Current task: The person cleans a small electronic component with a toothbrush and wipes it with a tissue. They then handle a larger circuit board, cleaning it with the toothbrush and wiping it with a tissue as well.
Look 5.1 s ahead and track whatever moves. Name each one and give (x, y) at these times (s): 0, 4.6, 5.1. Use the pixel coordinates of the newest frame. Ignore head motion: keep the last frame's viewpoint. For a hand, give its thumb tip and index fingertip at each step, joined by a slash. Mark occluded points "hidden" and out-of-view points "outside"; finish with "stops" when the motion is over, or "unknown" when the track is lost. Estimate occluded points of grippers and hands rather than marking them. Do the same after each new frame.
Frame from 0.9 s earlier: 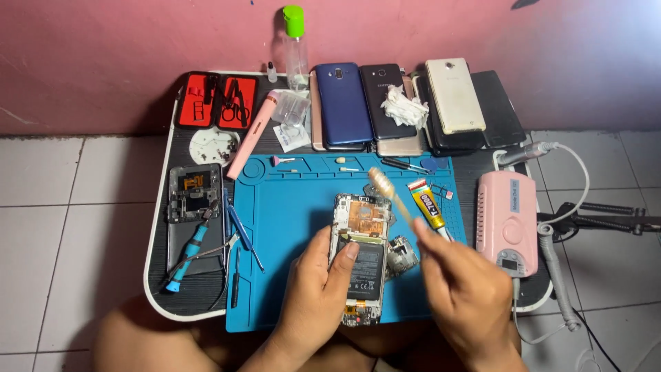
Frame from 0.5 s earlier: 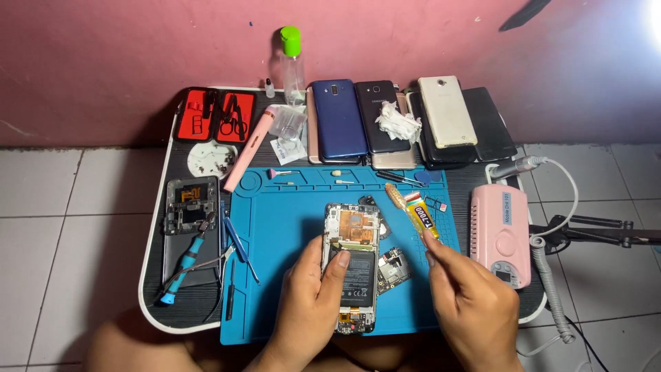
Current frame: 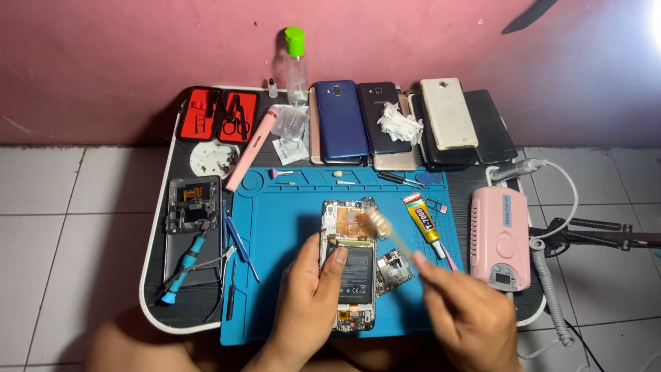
translucent amber toothbrush: (410, 254) (243, 254) (243, 254)
opened phone chassis with battery: (348, 266) (327, 256) (327, 256)
right hand: (430, 285)/(420, 258) (453, 209)/(453, 213) (439, 212)/(456, 218)

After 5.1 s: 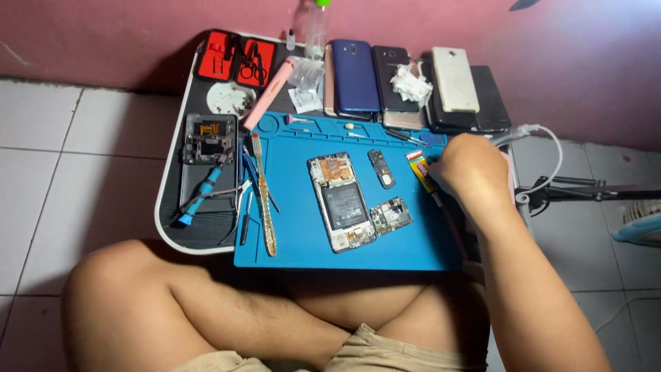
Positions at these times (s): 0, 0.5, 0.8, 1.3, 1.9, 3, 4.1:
thin black antenna cable: hidden hidden hidden (376, 186) (364, 196) (363, 200) (356, 167)
right hand: (436, 171)/(450, 178) (478, 145)/(472, 146) (443, 162)/(441, 166) (417, 162)/(413, 164) (371, 188)/(369, 195) (387, 208)/(379, 212) (432, 215)/(433, 207)

